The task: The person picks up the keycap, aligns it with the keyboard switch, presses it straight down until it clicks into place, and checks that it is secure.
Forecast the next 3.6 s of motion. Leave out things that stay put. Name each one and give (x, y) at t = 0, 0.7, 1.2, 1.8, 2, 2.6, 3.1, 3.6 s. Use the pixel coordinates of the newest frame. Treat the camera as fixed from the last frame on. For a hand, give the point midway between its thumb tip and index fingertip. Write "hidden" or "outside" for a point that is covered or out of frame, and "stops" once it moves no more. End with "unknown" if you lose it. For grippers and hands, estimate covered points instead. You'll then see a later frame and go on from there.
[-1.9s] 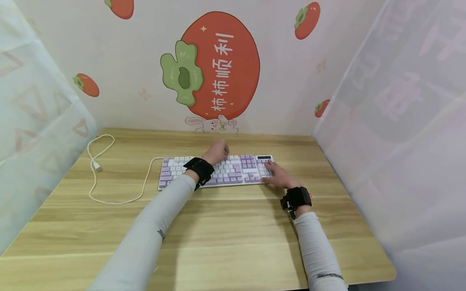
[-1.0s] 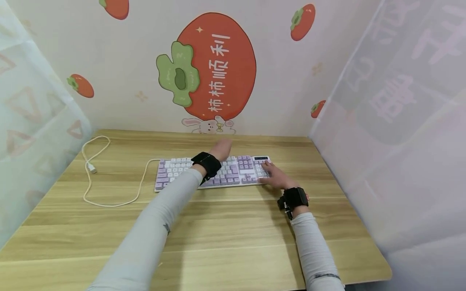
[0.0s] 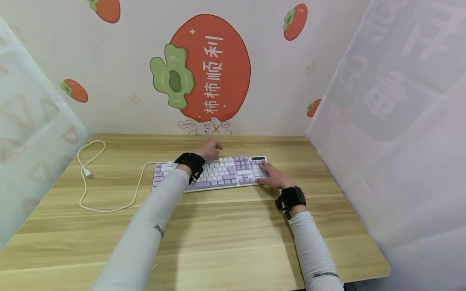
small white keycap: hidden hidden (213, 149) (214, 152) (213, 153) (211, 153) (212, 157) (216, 160)
left hand: (217, 152) (213, 155) (211, 151) (213, 154) (213, 156) (210, 153) (212, 159) (215, 162)

